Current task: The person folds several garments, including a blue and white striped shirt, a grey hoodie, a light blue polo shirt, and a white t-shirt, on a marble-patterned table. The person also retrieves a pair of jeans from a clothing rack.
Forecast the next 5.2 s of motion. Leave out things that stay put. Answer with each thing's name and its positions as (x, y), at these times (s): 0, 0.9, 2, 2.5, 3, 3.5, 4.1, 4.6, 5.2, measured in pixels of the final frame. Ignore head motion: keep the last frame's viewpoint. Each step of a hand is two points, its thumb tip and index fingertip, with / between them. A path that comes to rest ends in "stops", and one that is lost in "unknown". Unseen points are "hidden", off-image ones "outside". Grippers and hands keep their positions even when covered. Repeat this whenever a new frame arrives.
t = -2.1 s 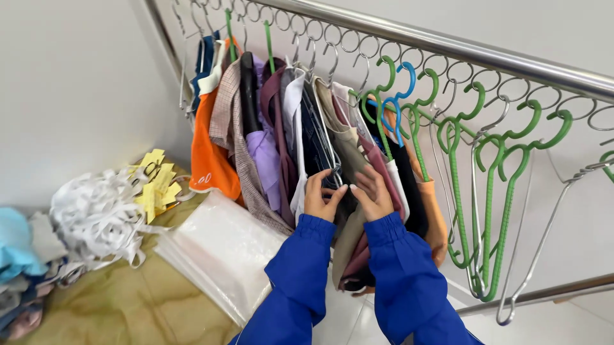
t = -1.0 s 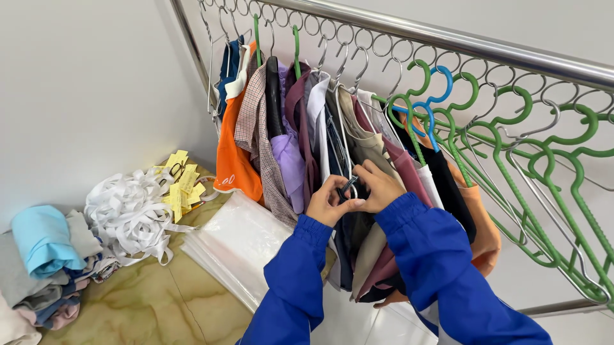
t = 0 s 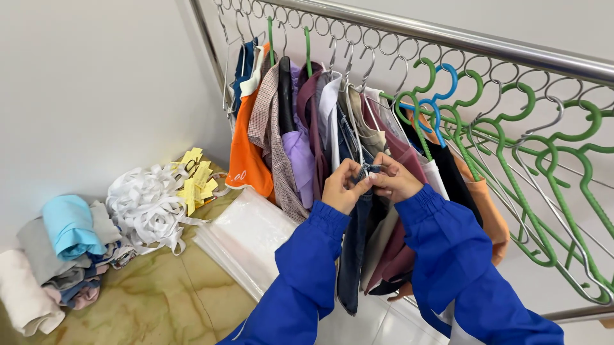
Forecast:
dark blue jeans: (355, 218) (356, 219) (352, 210) (357, 213) (356, 208) (360, 210) (370, 223) (362, 221) (354, 225)
silver wire hanger: (355, 129) (354, 128) (348, 135) (354, 131) (352, 126) (341, 108) (342, 100) (343, 98) (328, 100)
left hand: (372, 176)/(363, 177) (372, 185)/(365, 187) (352, 177)/(344, 183) (356, 179)/(344, 182) (348, 180)/(345, 192) (356, 166)/(349, 176) (343, 141)/(348, 152) (344, 135)/(347, 151) (327, 128)/(339, 140)
right hand: (367, 177)/(373, 173) (372, 195)/(367, 177) (342, 190)/(355, 184) (352, 185)/(367, 195) (347, 190)/(367, 202) (365, 195)/(384, 210) (367, 149)/(382, 165) (370, 144)/(380, 159) (360, 149)/(368, 162)

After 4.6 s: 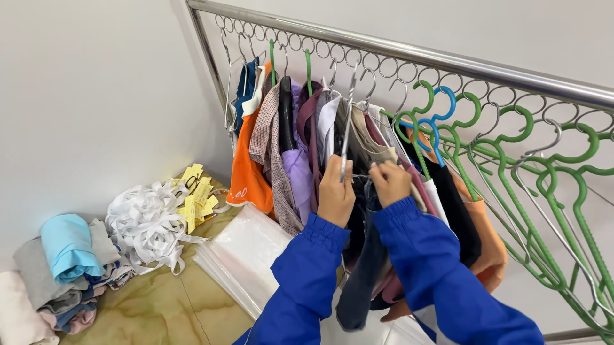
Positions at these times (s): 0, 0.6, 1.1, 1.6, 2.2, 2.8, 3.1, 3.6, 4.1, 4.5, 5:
dark blue jeans: (365, 244) (356, 247) (365, 230) (370, 241) (379, 234) (376, 255) (374, 249) (381, 251) (373, 252) (374, 263) (383, 270)
silver wire hanger: (346, 134) (333, 138) (342, 141) (340, 142) (324, 123) stops
left hand: (346, 161)/(349, 176) (329, 154)/(340, 165) (335, 156)/(339, 171) (328, 153)/(336, 168) (366, 170)/(357, 166) (379, 195)/(372, 197) (356, 176)/(352, 163) (365, 170)/(352, 158) (359, 169)/(338, 164) (350, 182)/(337, 171) (358, 193)/(363, 189)
right hand: (371, 165)/(381, 181) (361, 169)/(369, 182) (398, 164)/(402, 185) (387, 160)/(394, 178) (400, 176)/(406, 200) (385, 202)/(396, 217) (393, 201)/(405, 220) (398, 200)/(414, 220) (391, 199)/(405, 217) (394, 197)/(406, 215) (417, 207)/(429, 227)

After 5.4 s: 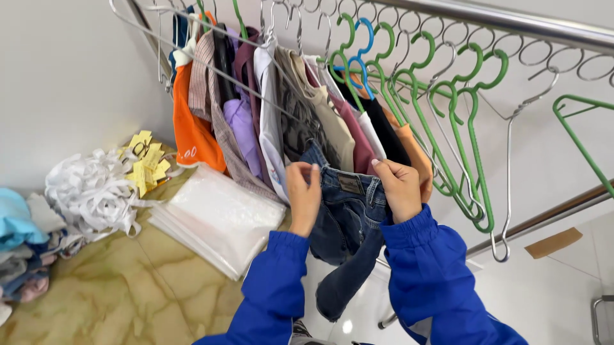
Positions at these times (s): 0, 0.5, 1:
dark blue jeans: (345, 228) (349, 315) outside
left hand: (315, 166)/(310, 169) (372, 267)/(364, 255) (205, 331)/(206, 308)
right hand: (376, 166)/(386, 185) (366, 225)/(364, 246) (317, 339)/(320, 295)

